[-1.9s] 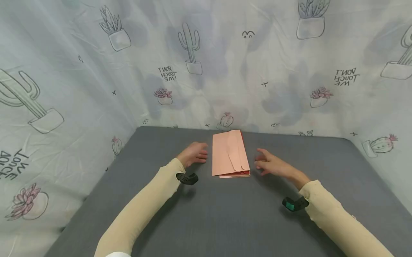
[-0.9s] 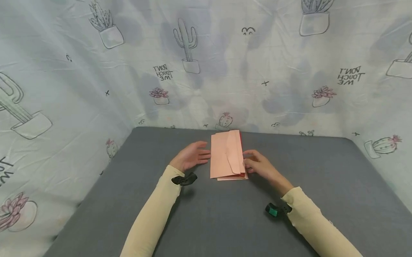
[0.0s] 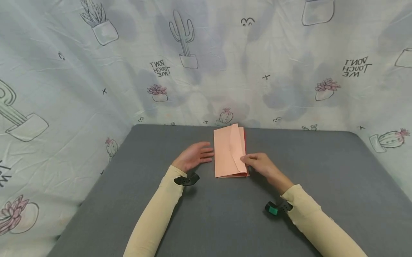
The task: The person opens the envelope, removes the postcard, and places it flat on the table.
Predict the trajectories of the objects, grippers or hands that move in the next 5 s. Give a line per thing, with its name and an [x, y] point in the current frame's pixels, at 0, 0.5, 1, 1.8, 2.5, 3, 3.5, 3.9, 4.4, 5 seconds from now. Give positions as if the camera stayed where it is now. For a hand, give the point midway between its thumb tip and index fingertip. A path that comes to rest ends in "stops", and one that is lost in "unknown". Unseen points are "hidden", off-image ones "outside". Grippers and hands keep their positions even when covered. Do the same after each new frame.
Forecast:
pink envelope: [229, 149] [228, 143] [233, 147] [247, 193] [258, 219] stops
left hand: [207, 143] [214, 149] [218, 151] [233, 192] [243, 219] [232, 196] [246, 219] stops
right hand: [239, 163] [242, 158] [277, 138] [288, 152] [284, 156] [279, 159] [262, 202] [254, 214] [256, 209] [258, 208]

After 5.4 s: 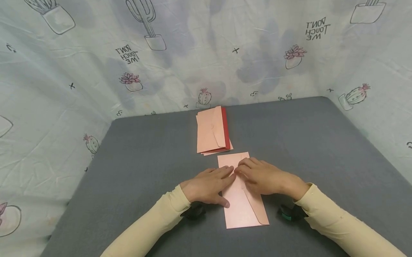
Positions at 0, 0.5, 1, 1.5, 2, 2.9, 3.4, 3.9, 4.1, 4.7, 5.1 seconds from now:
right hand: [240, 179] [239, 184] [238, 182] [239, 182] [241, 183] [249, 176] [258, 175] [256, 181] [255, 182] stops

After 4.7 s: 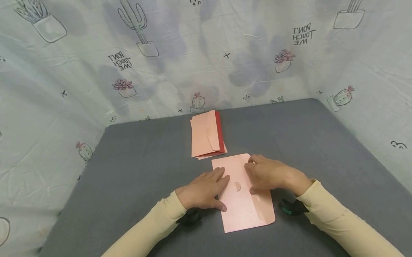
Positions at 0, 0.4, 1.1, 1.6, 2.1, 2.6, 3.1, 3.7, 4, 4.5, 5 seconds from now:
dark green postcard: hidden hidden hidden hidden hidden hidden hidden [245, 181] [247, 184] [247, 184] [252, 190]
right hand: [248, 184] [247, 185] [245, 183] [242, 177] [239, 176] [239, 177] [239, 178] [237, 177] [238, 175] [239, 172] [239, 170]

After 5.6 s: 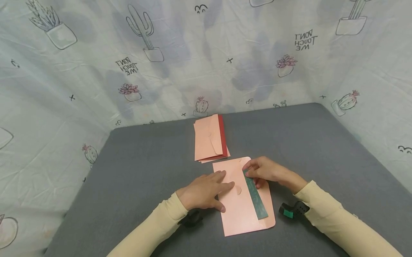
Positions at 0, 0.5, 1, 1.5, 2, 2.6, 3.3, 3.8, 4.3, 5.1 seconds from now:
dark green postcard: [255, 196] [255, 194] [257, 192] [258, 192] [258, 191] [259, 191] [260, 189] [260, 189] stops
right hand: [243, 175] [244, 174] [245, 172] [247, 171] [247, 171] [245, 172] [247, 170] [249, 169] [250, 168] [253, 164]

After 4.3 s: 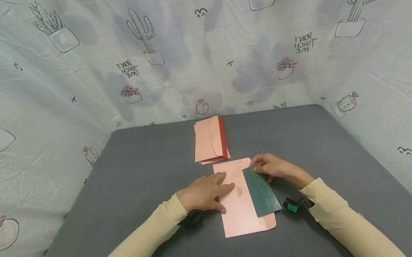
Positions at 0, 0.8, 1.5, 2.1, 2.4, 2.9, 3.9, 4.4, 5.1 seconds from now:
dark green postcard: [260, 190] [262, 188] [264, 183] [268, 175] [273, 169] [279, 161] [292, 153] [295, 154] [294, 157]
right hand: [250, 170] [252, 166] [257, 160] [264, 152] [269, 146] [277, 139] [294, 132] [298, 135] [298, 140]

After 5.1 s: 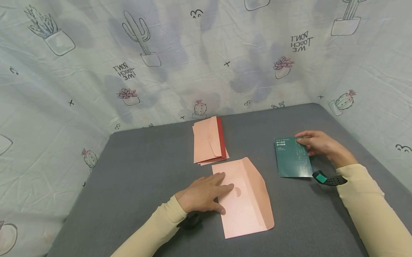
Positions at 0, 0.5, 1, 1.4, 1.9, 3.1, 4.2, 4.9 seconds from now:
pink envelope: [241, 196] [241, 196] [241, 196] [241, 196] [241, 196] [240, 198] [233, 204] [217, 211]
left hand: [227, 201] [227, 201] [227, 201] [227, 201] [228, 201] [227, 203] [222, 209] [207, 216]

